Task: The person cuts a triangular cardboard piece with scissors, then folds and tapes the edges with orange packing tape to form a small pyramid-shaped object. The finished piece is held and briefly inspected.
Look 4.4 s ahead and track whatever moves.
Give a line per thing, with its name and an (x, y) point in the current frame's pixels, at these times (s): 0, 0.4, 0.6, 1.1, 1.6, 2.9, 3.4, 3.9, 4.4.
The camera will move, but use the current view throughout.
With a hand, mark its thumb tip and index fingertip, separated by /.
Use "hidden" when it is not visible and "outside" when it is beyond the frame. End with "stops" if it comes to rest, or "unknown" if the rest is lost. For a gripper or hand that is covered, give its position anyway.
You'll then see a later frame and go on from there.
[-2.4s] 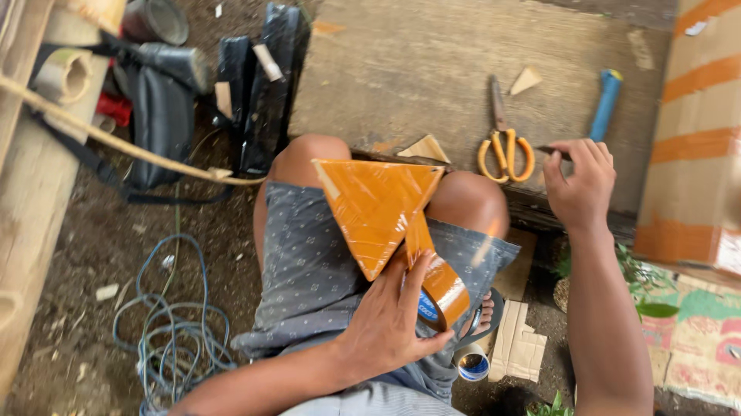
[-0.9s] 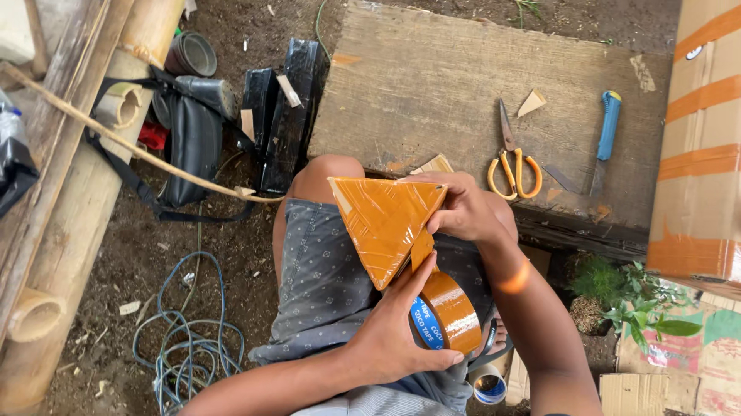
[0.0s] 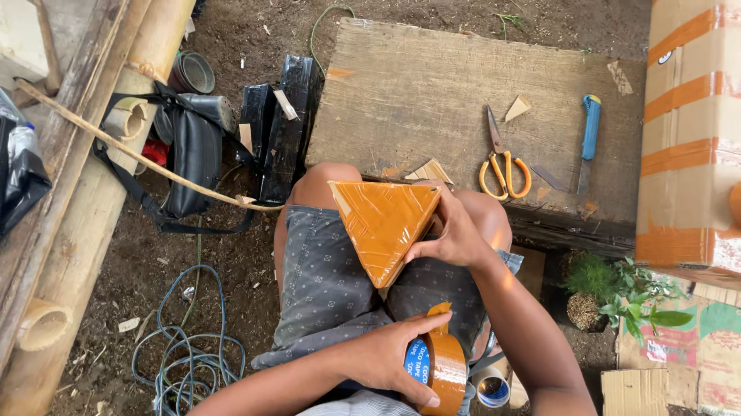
long triangular cardboard box with orange tape: (383, 223) (378, 225) (388, 226) (387, 215) (387, 215) (375, 227) (335, 224) stops
orange tape roll with blue core: (435, 370) (438, 368) (434, 367) (297, 338) (249, 271) (254, 312) (354, 357) (359, 346) (357, 339)
left hand: (430, 407)/(447, 313) (425, 411)/(454, 313) (420, 411)/(459, 310) (226, 387)/(349, 273) (207, 318)/(253, 198) (194, 345)/(268, 212) (309, 371)/(326, 254) (323, 311)/(328, 304) (287, 275)/(286, 257)
right hand: (408, 258)/(411, 190) (403, 265)/(410, 197) (422, 247)/(407, 199) (464, 221)/(485, 121) (365, 260)/(378, 159) (390, 277)/(399, 168) (356, 396)/(359, 364) (372, 388)/(363, 346) (368, 386)/(387, 356)

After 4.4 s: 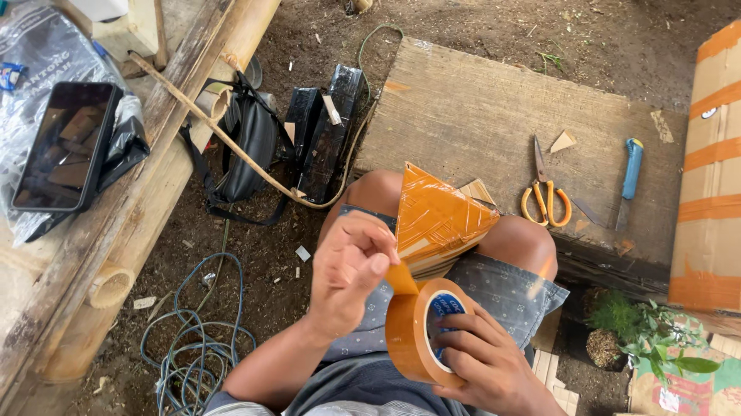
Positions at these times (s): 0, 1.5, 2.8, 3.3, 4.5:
orange tape roll with blue core: (431, 333) (459, 339) (458, 307) (458, 304) (460, 297)
left hand: (381, 260)/(380, 244) (400, 279)/(394, 272) (391, 176)/(377, 184) (390, 175)/(378, 184) (412, 193)/(408, 196)
right hand: (425, 384)/(448, 356) (454, 383)/(480, 359) (464, 311)/(458, 308) (464, 308)/(458, 303) (476, 320)/(466, 307)

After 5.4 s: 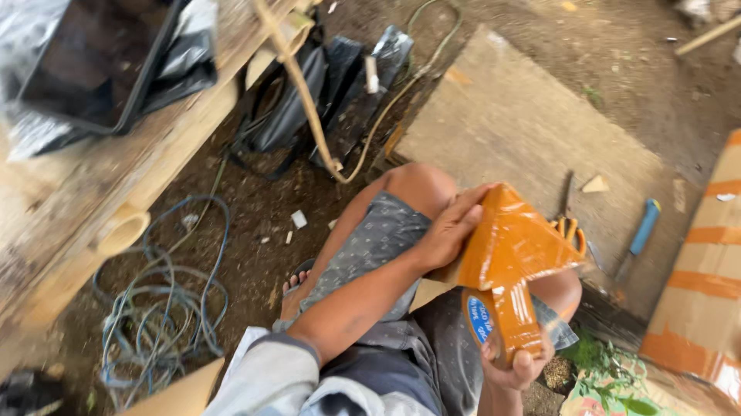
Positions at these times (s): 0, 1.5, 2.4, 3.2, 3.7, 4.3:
small loose dark cutter blade: (594, 255) (594, 255) hidden (599, 257) (503, 296) (552, 279)
left hand: (487, 208)/(502, 181) (457, 302)/(516, 283) (483, 356)/(491, 311) (486, 366)/(496, 296) (490, 368)/(496, 298) (494, 366)/(495, 286)
right hand: (508, 358)/(508, 343) (474, 329)/(471, 321) (600, 271)/(600, 272) (600, 257)/(609, 254) (533, 328)/(525, 304) (564, 285)/(573, 278)

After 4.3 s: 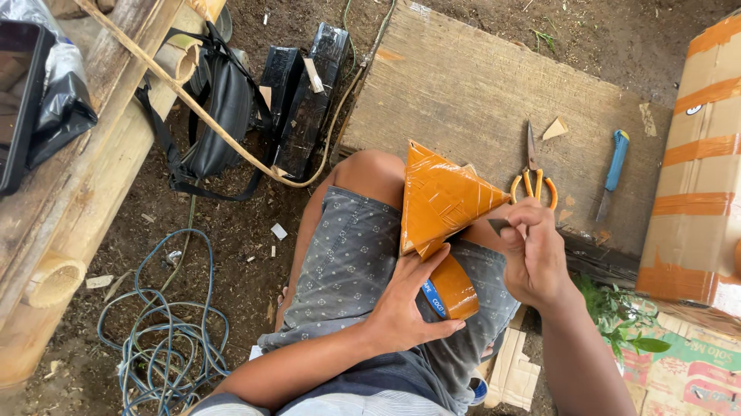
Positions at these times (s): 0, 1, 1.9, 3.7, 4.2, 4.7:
long triangular cardboard box with orange tape: (446, 199) (441, 200) (442, 201) (513, 253) (719, 188) (591, 168)
orange tape roll with blue core: (448, 290) (443, 345) (350, 309) (397, 111) stops
small loose dark cutter blade: (499, 226) hidden hidden (597, 206) stops
left hand: (460, 327)/(443, 247) (441, 375)/(458, 301) (324, 317)/(382, 257) (518, 266)/(549, 243) (541, 276)/(600, 43) (444, 13)/(515, 61)
right hand: (503, 229)/(511, 220) (422, 253)/(453, 201) (561, 189)/(594, 182) (507, 307)/(554, 275) outside unknown

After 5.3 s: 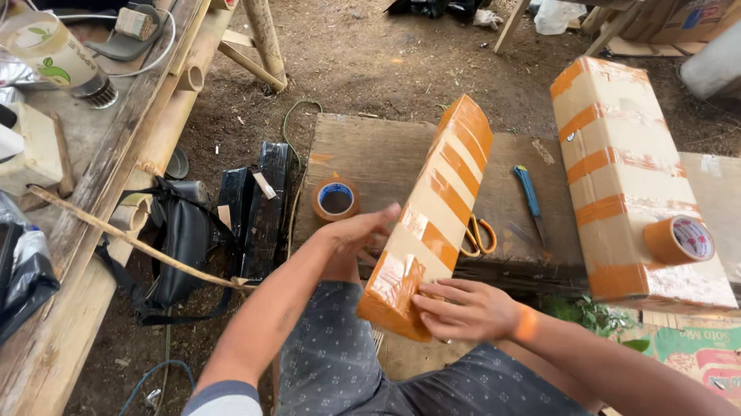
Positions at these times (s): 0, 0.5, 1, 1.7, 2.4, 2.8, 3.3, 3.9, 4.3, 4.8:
long triangular cardboard box with orange tape: (431, 217) (424, 217) (433, 209) (432, 222) (403, 203) (391, 181) (379, 153) (438, 118) (440, 90) (421, 70)
orange tape roll with blue core: (336, 199) (336, 199) (336, 199) (336, 199) (331, 180) (462, 166) (450, 256) (392, 272) (429, 244) (433, 228)
orange-handled scissors: (475, 229) (475, 229) (531, 232) (524, 229) stops
left hand: (396, 205)/(400, 218) (427, 216)/(400, 198) (422, 190)/(428, 207) (415, 252)/(420, 242) (412, 282)/(376, 243) (367, 213)/(361, 201) (342, 177)/(323, 165) (395, 187)/(386, 167) (384, 181)/(379, 162) (341, 170)/(307, 149)
right hand: (434, 313)/(431, 311) (491, 263)/(488, 249) (514, 258)/(523, 241) (440, 214)/(449, 219) (326, 171)/(350, 181) (475, 169)/(473, 164) (463, 268)/(460, 253) (402, 281)/(406, 265) (434, 248)/(441, 237) (418, 110)/(418, 97)

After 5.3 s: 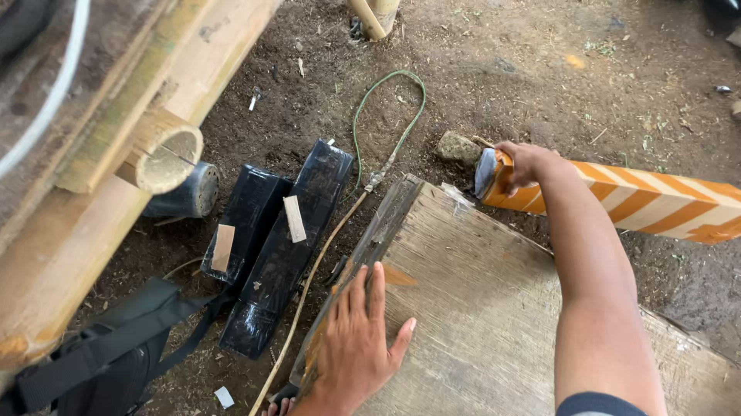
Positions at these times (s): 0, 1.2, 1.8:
left hand: (409, 319)/(373, 264) outside unknown
right hand: (505, 203)/(491, 144) outside outside

